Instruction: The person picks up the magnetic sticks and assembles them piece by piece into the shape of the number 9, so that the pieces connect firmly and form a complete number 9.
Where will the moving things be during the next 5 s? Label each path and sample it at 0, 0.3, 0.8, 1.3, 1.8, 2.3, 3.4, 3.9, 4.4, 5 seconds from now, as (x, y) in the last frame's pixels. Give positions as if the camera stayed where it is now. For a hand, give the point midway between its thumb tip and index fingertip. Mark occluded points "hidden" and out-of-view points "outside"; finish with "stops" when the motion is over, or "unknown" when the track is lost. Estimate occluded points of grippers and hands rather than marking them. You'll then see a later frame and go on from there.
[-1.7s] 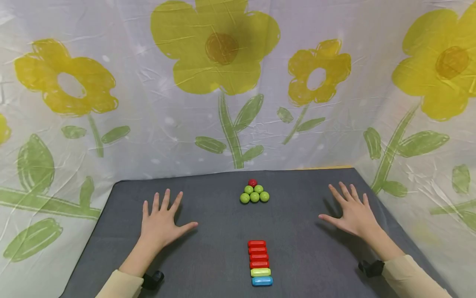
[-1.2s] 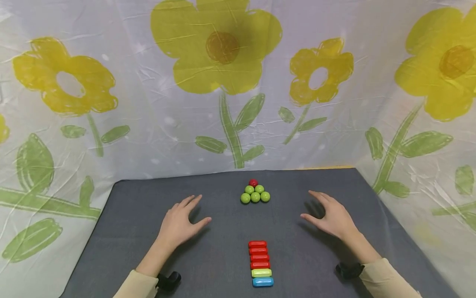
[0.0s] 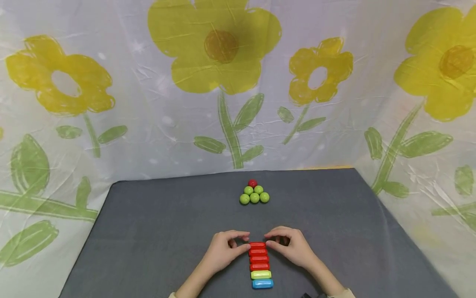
red magnetic stick: (257, 245) (257, 245) (257, 245) (257, 245) (254, 234) (254, 222) stops
left hand: (245, 238) (245, 242) (245, 243) (246, 242) (244, 231) (244, 219) stops
right hand: (259, 238) (259, 241) (258, 242) (257, 241) (254, 231) (254, 220) (262, 196) (257, 193) (258, 195) (259, 202)

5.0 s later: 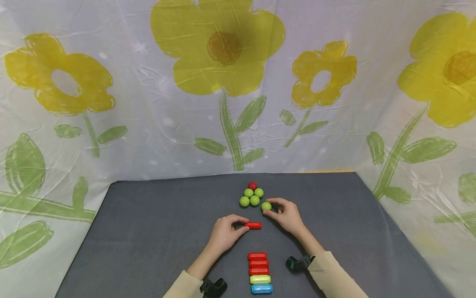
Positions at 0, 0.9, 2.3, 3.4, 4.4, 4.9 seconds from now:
green magnetic ball: (266, 207) (268, 222) stops
left hand: (243, 223) (243, 221) (244, 221) (239, 212) (241, 198) (241, 201)
right hand: (258, 206) (260, 221) stops

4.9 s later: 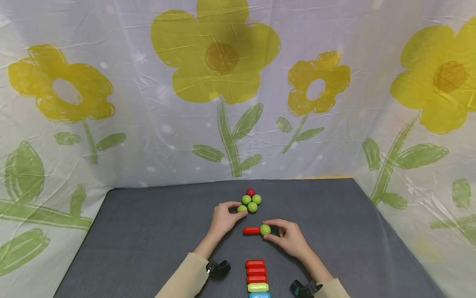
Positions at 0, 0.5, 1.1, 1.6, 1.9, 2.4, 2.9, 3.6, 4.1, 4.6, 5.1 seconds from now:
green magnetic ball: (242, 210) (235, 225) (238, 232) stops
left hand: (239, 207) (233, 222) (235, 228) (236, 229) (236, 229) (234, 225) (236, 232) (247, 258) stops

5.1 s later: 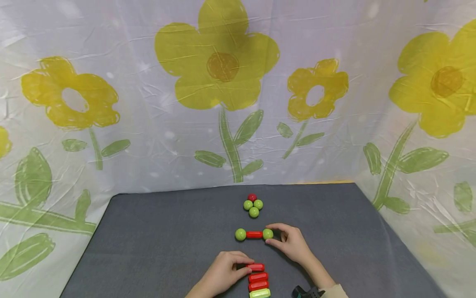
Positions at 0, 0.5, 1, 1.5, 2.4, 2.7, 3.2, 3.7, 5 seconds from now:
red magnetic stick: (255, 267) (245, 254) (229, 245) (227, 240) (236, 243) (240, 247) stops
left hand: (249, 265) (240, 252) (223, 245) (221, 239) (232, 246) (237, 248) (234, 235) (238, 236) (238, 237)

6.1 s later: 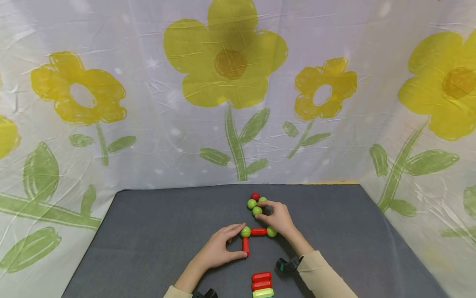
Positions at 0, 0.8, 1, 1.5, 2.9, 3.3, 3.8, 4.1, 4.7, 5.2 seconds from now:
green magnetic ball: (257, 212) (258, 212) (258, 221) (258, 251) (248, 260) stops
right hand: (250, 210) (251, 211) (251, 220) (252, 248) (244, 256) (244, 257) (244, 255) (252, 251) (260, 264) (260, 269)

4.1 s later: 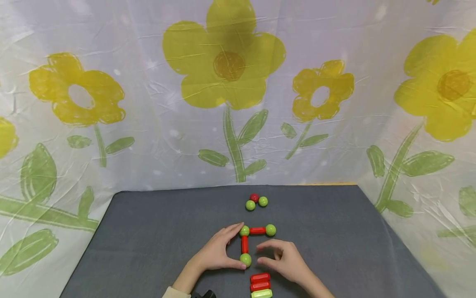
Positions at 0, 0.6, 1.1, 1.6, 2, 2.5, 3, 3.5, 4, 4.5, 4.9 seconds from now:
red magnetic stick: (260, 278) (260, 278) (260, 278) (260, 277) (260, 275) (264, 259) stops
right hand: (251, 252) (258, 265) (259, 270) (259, 273) (259, 269) (262, 256) stops

